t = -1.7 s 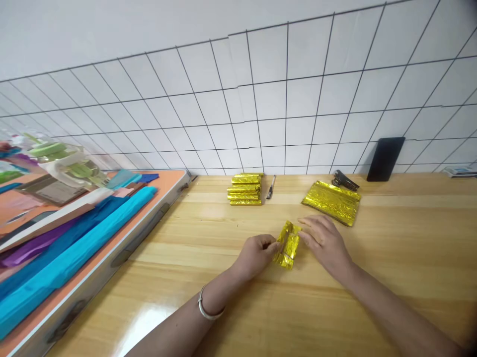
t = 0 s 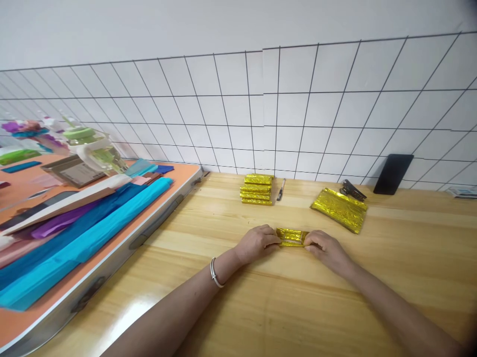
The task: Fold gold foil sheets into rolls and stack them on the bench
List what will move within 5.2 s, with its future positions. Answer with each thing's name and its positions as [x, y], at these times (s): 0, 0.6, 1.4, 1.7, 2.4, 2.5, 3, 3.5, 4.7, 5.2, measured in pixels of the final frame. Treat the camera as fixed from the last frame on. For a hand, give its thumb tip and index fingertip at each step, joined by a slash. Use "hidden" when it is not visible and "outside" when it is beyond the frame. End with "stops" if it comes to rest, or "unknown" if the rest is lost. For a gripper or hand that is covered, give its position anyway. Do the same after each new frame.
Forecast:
folded gold foil sheet: [291, 238] [293, 244] [292, 246] [292, 246] [292, 245] [292, 245] [293, 245] [294, 245] [293, 244] [294, 256]
left hand: [279, 246]/[283, 243] [280, 244]/[279, 248] [278, 246]/[274, 250] [279, 246]/[274, 250] [279, 247]/[274, 248] [279, 247]/[274, 248] [274, 246]/[278, 246] [281, 255]/[290, 253] [280, 256]/[287, 255] [293, 270]/[292, 250]
right hand: [307, 245]/[307, 249] [309, 253]/[309, 257] [307, 248]/[312, 255] [307, 248]/[313, 254] [306, 248]/[314, 254] [306, 248]/[315, 254] [309, 249]/[314, 251] [311, 250]/[312, 251] [325, 270]/[305, 256] [297, 307]/[285, 299]

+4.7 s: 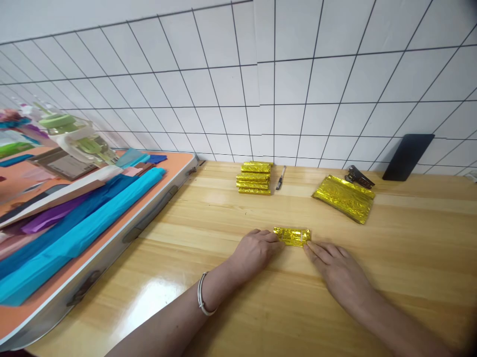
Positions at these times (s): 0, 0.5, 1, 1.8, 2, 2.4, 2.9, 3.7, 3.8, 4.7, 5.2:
folded gold foil sheet: [292, 237] [293, 250] [291, 251] [296, 252] [295, 253] [296, 252] [293, 252] [295, 250] [296, 251] [296, 246] [296, 239]
left hand: [278, 250]/[286, 248] [293, 264]/[292, 243] [287, 262]/[292, 237] [281, 264]/[284, 263] [282, 278]/[282, 268] [281, 268]/[283, 270] [280, 261]/[280, 268] [285, 259]/[289, 258] [285, 260]/[289, 258] [284, 258]/[289, 250] [291, 266]/[289, 239]
right hand: [327, 264]/[306, 249] [295, 304]/[283, 295] [308, 236]/[295, 230] [317, 253]/[307, 253] [316, 254]/[309, 254] [314, 251]/[311, 252] [311, 246]/[313, 252] [309, 244]/[311, 247] [309, 244]/[312, 247] [312, 242]/[306, 244] [310, 240]/[307, 243]

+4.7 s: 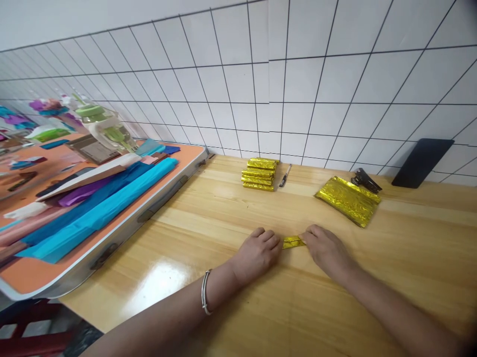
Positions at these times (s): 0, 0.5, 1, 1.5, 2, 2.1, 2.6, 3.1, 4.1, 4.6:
folded gold foil sheet: [292, 241] [293, 234] [294, 235] [290, 235] [285, 235] [284, 235] [289, 236] [289, 236] [289, 235] [293, 237]
left hand: [278, 251]/[284, 244] [285, 259]/[286, 234] [290, 267]/[289, 236] [291, 270]/[291, 237] [270, 268]/[280, 242] [267, 266]/[277, 242] [282, 270]/[291, 242] [277, 263]/[286, 241] [274, 241]/[274, 242] [281, 239]/[276, 233]
right hand: [308, 239]/[303, 241] [307, 237]/[304, 240] [309, 239]/[302, 236] [297, 246]/[291, 233] [297, 260]/[293, 235] [297, 260]/[293, 235] [296, 260]/[291, 235] [302, 260]/[294, 239] [315, 258]/[306, 241] [316, 258]/[306, 241]

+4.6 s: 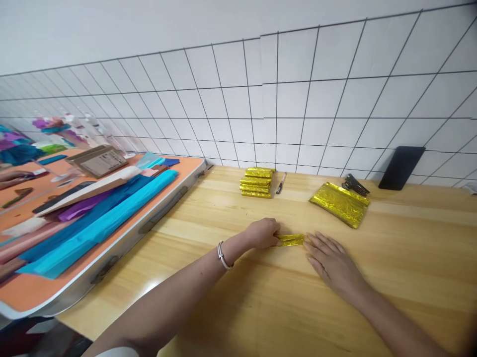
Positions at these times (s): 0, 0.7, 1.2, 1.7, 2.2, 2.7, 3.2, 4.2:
folded gold foil sheet: [291, 240] [311, 243] [298, 221] [290, 217] [290, 221] [292, 221] [295, 222] [295, 220]
left hand: [279, 243]/[275, 238] [311, 252]/[302, 249] [291, 221]/[304, 228] [282, 213]/[291, 220] [287, 220]/[289, 229] [285, 220]/[292, 231] [291, 231]/[291, 219] [285, 235]/[289, 217]
right hand: [314, 259]/[304, 244] [318, 244]/[313, 246] [301, 217]/[305, 226] [294, 213]/[295, 223] [295, 218]/[300, 229] [296, 218]/[300, 229] [294, 218]/[301, 229] [292, 221]/[298, 230]

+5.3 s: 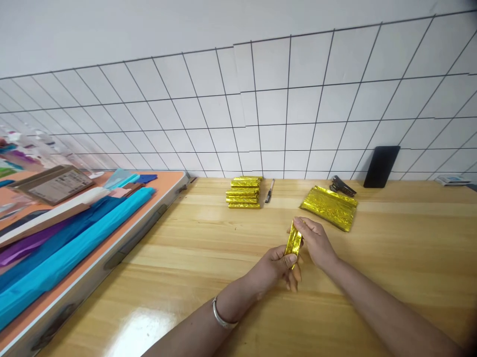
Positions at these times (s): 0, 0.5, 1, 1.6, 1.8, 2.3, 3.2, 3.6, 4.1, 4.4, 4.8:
folded gold foil sheet: [294, 245] [296, 241] [285, 234] [294, 244] [292, 248] [294, 249] [290, 258] [289, 251] [290, 246] [292, 245] [288, 239]
left hand: [297, 255]/[299, 262] [300, 255]/[297, 265] [290, 245]/[289, 258] [299, 256]/[296, 267] [296, 256]/[299, 265] [300, 260]/[297, 268] [292, 248]/[297, 261] [291, 249]/[291, 263] [293, 251]/[291, 263] [296, 252]/[293, 262] [291, 252]/[290, 260]
right hand: [298, 220]/[292, 232] [300, 218]/[294, 231] [284, 236]/[283, 239] [297, 225]/[287, 229] [295, 226]/[286, 231] [299, 223]/[291, 230] [292, 232]/[284, 236] [290, 235]/[283, 238] [296, 228]/[286, 230] [304, 220]/[292, 223] [302, 220]/[287, 222]

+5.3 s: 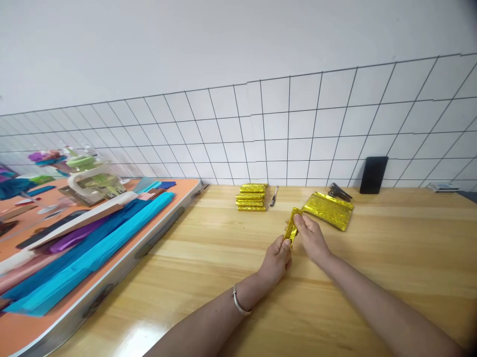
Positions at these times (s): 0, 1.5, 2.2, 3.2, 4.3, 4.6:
folded gold foil sheet: [291, 228] [304, 205] [304, 206] [296, 198] stops
left hand: [290, 240]/[289, 251] [296, 196]/[292, 195] [298, 198]/[290, 197] [291, 192]/[287, 192] [290, 189]/[286, 190] [290, 188]/[286, 190]
right hand: [297, 215]/[288, 219] [301, 199]/[307, 209] [301, 200]/[299, 198] [300, 202]/[298, 192] [296, 204]/[295, 193] [295, 205]/[295, 194]

